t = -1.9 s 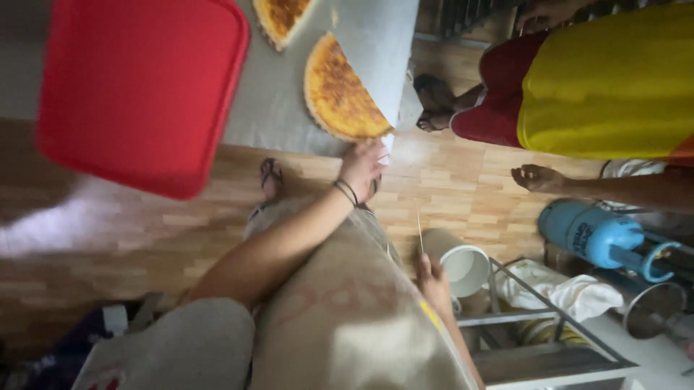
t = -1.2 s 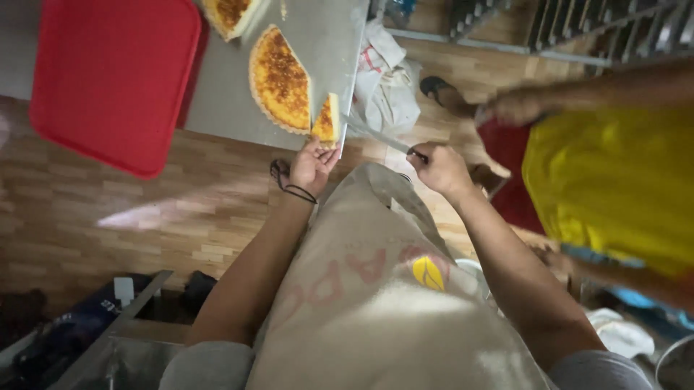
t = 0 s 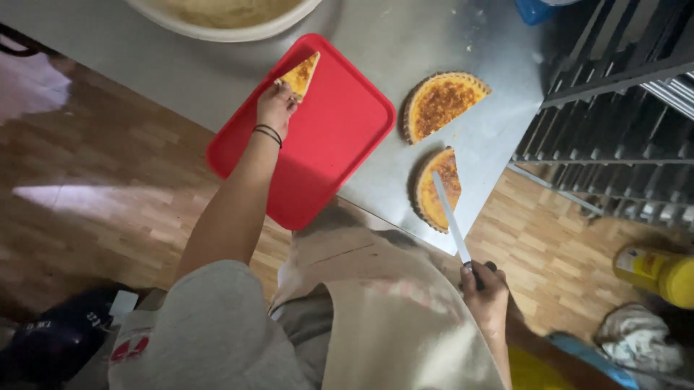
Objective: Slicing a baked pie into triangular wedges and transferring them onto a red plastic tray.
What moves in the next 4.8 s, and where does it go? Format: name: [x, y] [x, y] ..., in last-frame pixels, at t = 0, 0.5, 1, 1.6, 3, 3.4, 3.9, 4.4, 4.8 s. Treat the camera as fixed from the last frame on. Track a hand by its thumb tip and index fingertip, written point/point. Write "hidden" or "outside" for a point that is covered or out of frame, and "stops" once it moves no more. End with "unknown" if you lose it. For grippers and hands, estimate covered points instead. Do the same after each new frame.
long knife with black handle: [454, 225] [455, 232] [518, 261] [513, 257] [440, 204] stops
left hand: [288, 81]/[290, 85] [287, 69]/[293, 78] [215, 157]/[200, 168] [423, 162]/[419, 165] [435, 216]/[418, 205] [437, 218]/[428, 210] [436, 217]/[425, 209] [436, 218]/[424, 213] [438, 218]/[430, 213]
right hand: [467, 269]/[465, 264] [464, 279]/[463, 277] [514, 300]/[507, 293] [523, 296]/[533, 289] [442, 237]/[429, 237] stops

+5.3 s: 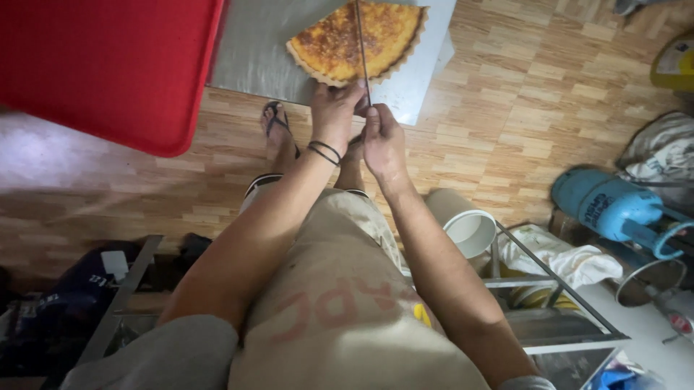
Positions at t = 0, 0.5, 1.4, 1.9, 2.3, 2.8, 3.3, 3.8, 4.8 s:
long knife with black handle: [363, 60] [364, 60] [367, 65] [376, 99] [366, 64] [370, 81] [387, 97] [370, 87] [370, 77]
right hand: [373, 111]/[361, 114] [375, 109]/[359, 114] [376, 113]/[366, 120] [386, 153]/[376, 160] [377, 110]/[366, 119] [378, 132]/[371, 148] [392, 150]/[384, 163] [382, 141]/[373, 151] [381, 130]/[372, 140]

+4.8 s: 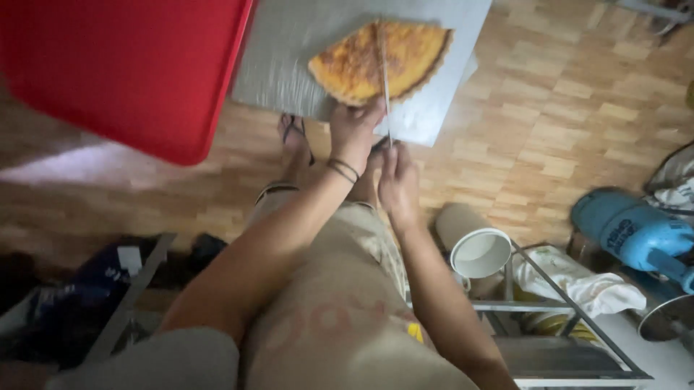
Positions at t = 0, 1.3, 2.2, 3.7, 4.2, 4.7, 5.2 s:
long knife with black handle: [386, 92] [382, 80] [383, 88] [341, 88] [327, 86] [330, 82] [327, 76]
large pie portion: [381, 61] [379, 56] [380, 58] [405, 52] stops
left hand: [383, 100]/[367, 92] [380, 98]/[364, 94] [393, 104]/[359, 93] [320, 86]/[298, 82] [326, 87]/[311, 85] [341, 91]/[325, 88] [333, 93]/[321, 94]
right hand: [394, 147]/[385, 155] [393, 134]/[382, 145] [388, 133]/[383, 127] [360, 147]/[346, 160] [344, 142]/[337, 154] [350, 139]/[344, 152] [344, 135]/[340, 148]

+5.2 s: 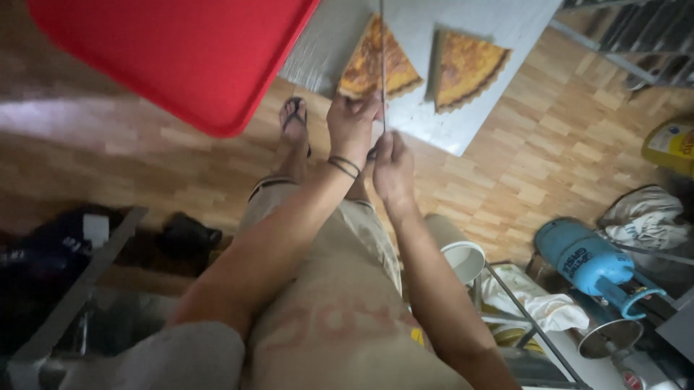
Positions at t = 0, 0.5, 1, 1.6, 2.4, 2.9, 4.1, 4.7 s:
long knife with black handle: [383, 76] [382, 103] [384, 86] [381, 94] [406, 94] [385, 56] [385, 84] [385, 115]
left hand: [380, 93]/[365, 93] [376, 90]/[362, 86] [380, 84]/[367, 81] [376, 87]/[367, 93] [378, 83]/[361, 76] [383, 83]/[367, 81] [384, 81]/[368, 90] [384, 79]/[365, 83]
right hand: [389, 136]/[379, 148] [389, 158]/[377, 168] [388, 141]/[377, 146] [389, 149]/[376, 161] [407, 158]/[386, 173] [394, 119]/[378, 134] [395, 141]/[380, 156] [391, 168]/[376, 184]

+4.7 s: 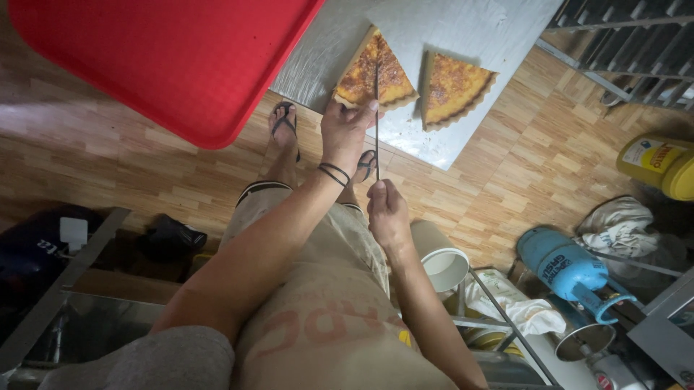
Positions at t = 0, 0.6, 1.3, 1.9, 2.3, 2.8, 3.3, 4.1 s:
long knife with black handle: [377, 130] [396, 188] [379, 102] [371, 115] [374, 106] [375, 94] [380, 93] [383, 82]
right hand: [382, 182]/[367, 196] [404, 240]/[384, 253] [382, 156]/[367, 168] [371, 164]/[359, 170] [371, 155]/[375, 149] [376, 146]/[364, 152] [381, 147]/[364, 161] [380, 141]/[361, 155]

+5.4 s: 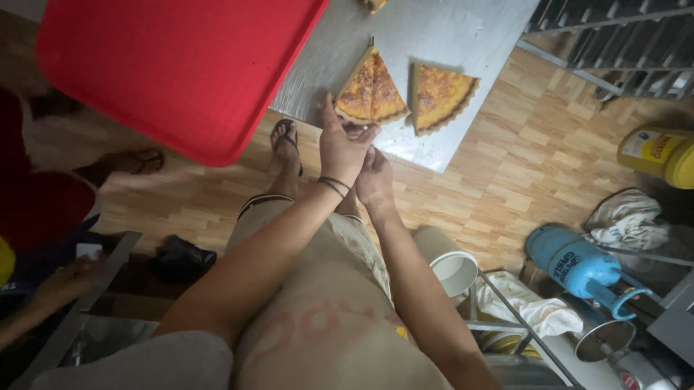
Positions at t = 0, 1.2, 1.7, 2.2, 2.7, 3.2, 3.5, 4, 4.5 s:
long knife with black handle: [372, 103] [362, 104] [362, 185] [418, 216] [461, 215] [423, 167] [422, 169] [465, 197] [521, 213]
triangular pie slice: [359, 91] [366, 101] [358, 91] [318, 80] [277, 51] outside outside outside outside
left hand: [378, 131]/[327, 97] [375, 128]/[343, 99] [375, 123]/[335, 93] [300, 82]/[298, 81] [248, 56]/[244, 52] outside outside [349, 105]/[350, 114] [384, 91]/[376, 87]
right hand: [371, 148]/[357, 161] [364, 154]/[354, 157] [367, 212]/[361, 212] [428, 254]/[422, 253] [471, 251]/[466, 247] [437, 221]/[431, 217] [435, 221]/[429, 218] [471, 253]/[465, 248] [525, 257]/[520, 252]

